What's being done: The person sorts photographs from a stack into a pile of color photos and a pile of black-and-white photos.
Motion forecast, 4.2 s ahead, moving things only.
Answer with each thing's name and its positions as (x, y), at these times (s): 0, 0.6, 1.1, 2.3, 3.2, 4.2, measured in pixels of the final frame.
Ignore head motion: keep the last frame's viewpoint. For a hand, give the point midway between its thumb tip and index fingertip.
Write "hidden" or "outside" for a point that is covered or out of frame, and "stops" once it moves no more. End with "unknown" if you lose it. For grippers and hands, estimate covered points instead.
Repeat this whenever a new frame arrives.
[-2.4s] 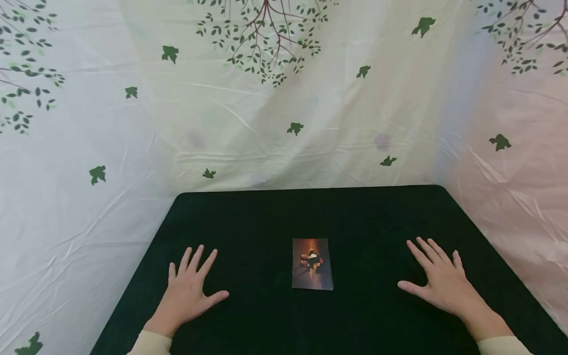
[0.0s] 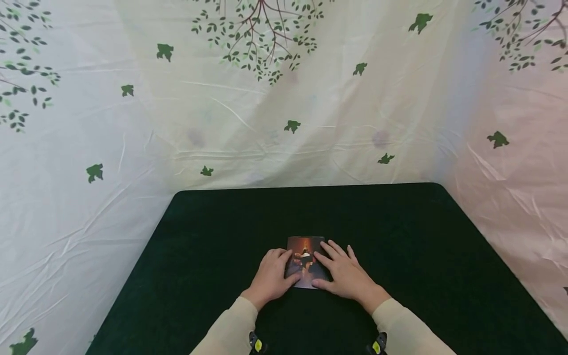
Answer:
color photo of figures in orange light: (306, 262) (298, 262) (297, 257) (285, 257) (272, 257) (254, 260)
left hand: (297, 262) (290, 262) (283, 253) (269, 251) (256, 249) (241, 255)

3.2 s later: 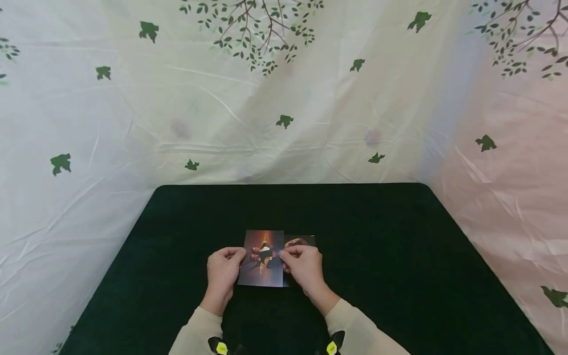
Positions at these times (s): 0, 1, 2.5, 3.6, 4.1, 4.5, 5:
color photo of figures in orange light: (263, 257) (234, 259) (230, 267) (227, 255) stops
color portrait photo of a red-haired woman: (300, 243) (300, 243) (300, 243) (300, 243) (300, 243) (300, 243) (285, 251)
left hand: (245, 249) (229, 255) (226, 261) (230, 254) (273, 255) (284, 260) (284, 260)
right hand: (282, 251) (261, 256) (258, 256) (269, 249) (317, 248) (313, 252) (313, 251)

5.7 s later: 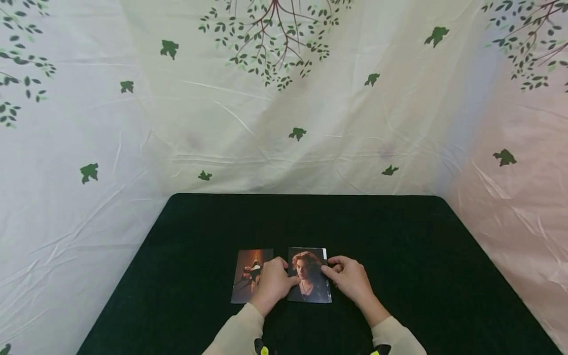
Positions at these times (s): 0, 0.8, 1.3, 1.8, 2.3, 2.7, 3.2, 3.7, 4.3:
color portrait photo of a red-haired woman: (308, 274) (313, 270) (316, 265) (311, 263) (293, 273) (279, 278) (268, 278) (259, 277) (257, 277)
left hand: (295, 273) (294, 261) (296, 257) (290, 256) (272, 265) (259, 270) (249, 273) (240, 272) (240, 272)
right hand: (327, 264) (332, 257) (333, 256) (329, 255) (313, 262) (300, 269) (287, 271) (277, 270) (276, 272)

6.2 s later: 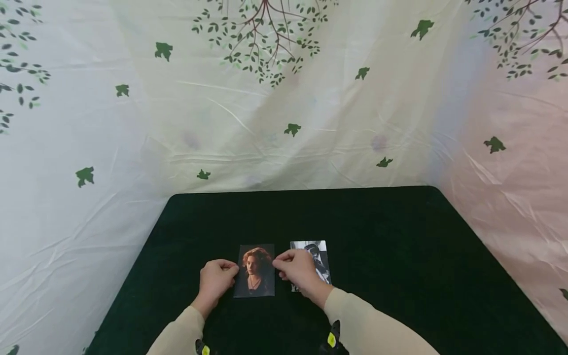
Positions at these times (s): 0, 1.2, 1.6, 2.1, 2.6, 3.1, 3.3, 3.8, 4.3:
black-and-white photo of a couple with striped dress: (317, 262) (317, 262) (294, 254) (295, 254) (297, 264) (303, 275) (306, 276) (308, 283) (304, 289)
left hand: (238, 266) (297, 266) (296, 265) (295, 263) (296, 267) stops
right hand: (277, 261) (322, 265) stops

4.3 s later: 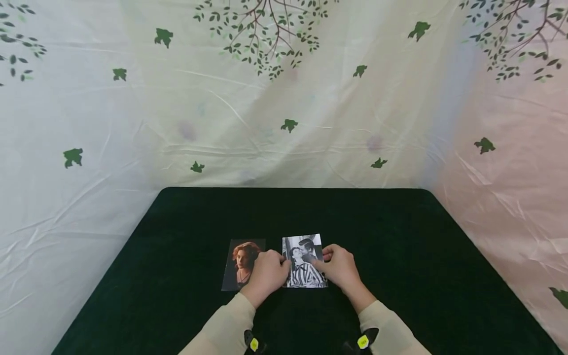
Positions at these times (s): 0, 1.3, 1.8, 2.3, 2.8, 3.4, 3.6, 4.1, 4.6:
black-and-white photo of a couple with striped dress: (304, 261) (317, 253) (353, 258) (353, 258) (357, 260) (359, 259) (360, 258) (360, 261) (366, 255)
left hand: (290, 266) (299, 252) (335, 252) (337, 257) (339, 263) (340, 257) (339, 257) (339, 260) (314, 234)
right hand: (318, 258) (333, 245) (367, 249) (366, 254) (369, 255) (370, 256) (370, 257) (370, 258) (370, 250)

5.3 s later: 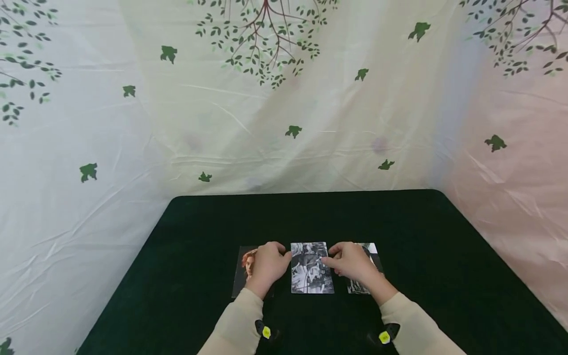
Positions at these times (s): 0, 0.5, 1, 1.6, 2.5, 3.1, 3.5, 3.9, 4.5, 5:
black-and-white photo of a busy scene: (311, 267) (311, 267) (320, 274) (315, 272) (313, 264) (318, 253) (318, 248) (318, 247) (330, 249) (355, 259)
left hand: (289, 252) (297, 264) (300, 269) (298, 268) (294, 255) (294, 243) (294, 239) (294, 239) (311, 240) (337, 248)
right hand: (327, 257) (327, 262) (327, 265) (326, 264) (330, 254) (331, 243) (333, 239) (334, 238) (351, 239) (376, 244)

